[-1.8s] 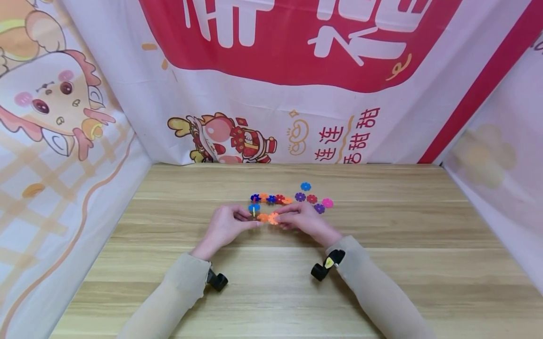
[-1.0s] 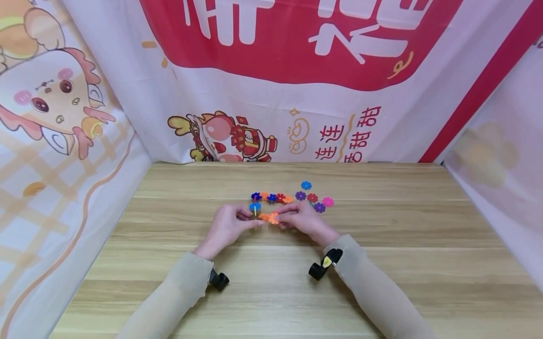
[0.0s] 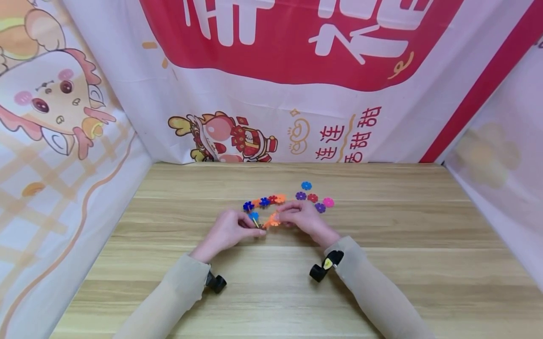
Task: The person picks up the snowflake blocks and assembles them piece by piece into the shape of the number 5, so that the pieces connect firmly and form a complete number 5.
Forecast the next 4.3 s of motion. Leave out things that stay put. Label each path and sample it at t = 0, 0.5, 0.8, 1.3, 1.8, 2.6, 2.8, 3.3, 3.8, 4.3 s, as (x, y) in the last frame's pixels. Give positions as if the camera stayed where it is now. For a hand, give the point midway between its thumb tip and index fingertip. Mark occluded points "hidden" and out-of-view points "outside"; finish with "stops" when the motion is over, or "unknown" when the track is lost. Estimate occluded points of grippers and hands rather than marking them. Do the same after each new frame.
multicolored snowflake block assembly: (259, 216) (262, 226) (264, 230) (265, 231) (262, 229) (263, 230) stops
pink snowflake block: hidden hidden hidden (303, 225) (303, 225) (306, 227) (306, 226) (306, 227) (306, 226) (301, 209)
left hand: (255, 231) (260, 219) (269, 217) (270, 216) (270, 210) (272, 207) stops
right hand: (272, 213) (273, 214) (275, 213) (277, 205) (296, 211) (299, 223) (299, 224) (302, 225) (300, 224) (296, 207)

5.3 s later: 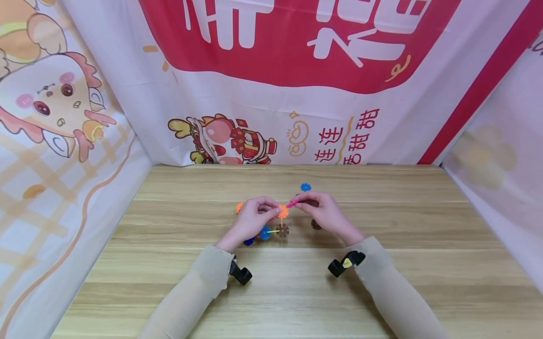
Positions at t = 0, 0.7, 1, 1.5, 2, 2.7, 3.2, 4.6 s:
right hand: (290, 202) (287, 199) (286, 198) (286, 199) (288, 197) (286, 199) (287, 200) (301, 195)

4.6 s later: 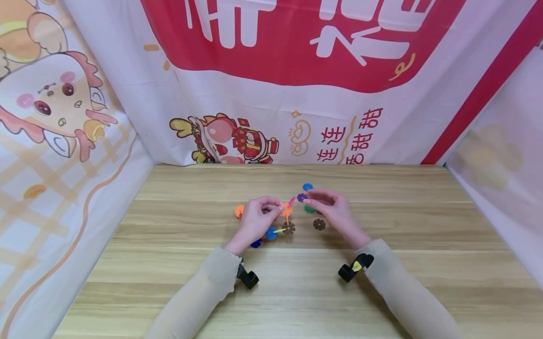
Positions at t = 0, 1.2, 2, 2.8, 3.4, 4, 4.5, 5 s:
brown snowflake block: (319, 224) (318, 223) (317, 219) (304, 196) (302, 193) (302, 193) (300, 194) (297, 195)
right hand: (303, 196) (314, 223) (312, 217) (303, 193) (301, 187) (300, 187) (298, 189) (296, 190)

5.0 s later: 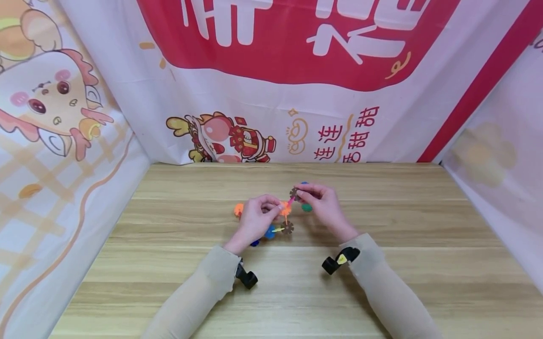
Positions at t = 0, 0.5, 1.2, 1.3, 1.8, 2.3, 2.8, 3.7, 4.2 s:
multicolored snowflake block assembly: (271, 232) (281, 239) (295, 246) stops
brown snowflake block: (294, 193) (294, 195) (289, 200) (288, 201) (285, 198) stops
left hand: (279, 206) (281, 210) (281, 209) (280, 205) (277, 198) stops
right hand: (293, 189) (291, 189) (288, 195) (288, 196) (297, 193) (316, 202) stops

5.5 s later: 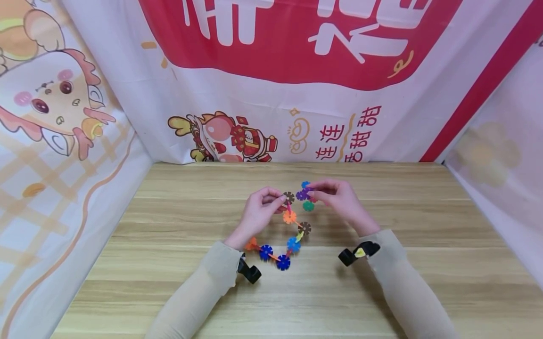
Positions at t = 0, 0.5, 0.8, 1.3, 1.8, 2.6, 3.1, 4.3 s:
purple snowflake block: (306, 193) (300, 193) (299, 190) stops
right hand: (304, 189) (298, 188) (297, 187) (291, 185) (290, 186) (306, 175) (324, 187) (323, 202)

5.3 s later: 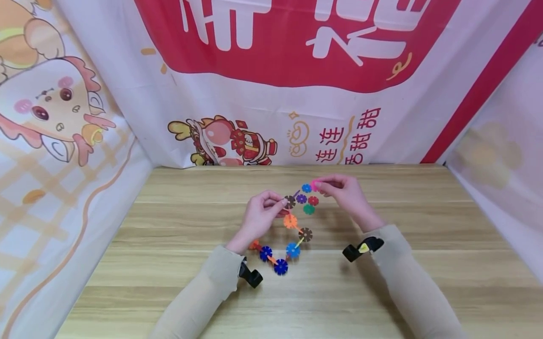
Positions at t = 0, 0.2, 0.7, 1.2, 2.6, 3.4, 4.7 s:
multicolored snowflake block assembly: (294, 250) (293, 249) (292, 250) (292, 250) (321, 251) stops
pink snowflake block: (290, 212) (290, 212) (290, 212) (289, 212) (297, 225) stops
brown snowflake block: (290, 202) (290, 201) (290, 202) (289, 201) (290, 217) stops
purple snowflake block: (297, 193) (297, 193) (296, 193) (295, 195) (291, 208) stops
pink snowflake block: (316, 186) (311, 185) (304, 186) (302, 189) (292, 197) (284, 199) (288, 196)
right hand: (311, 182) (308, 181) (301, 181) (298, 184) (289, 193) (304, 201) (306, 210)

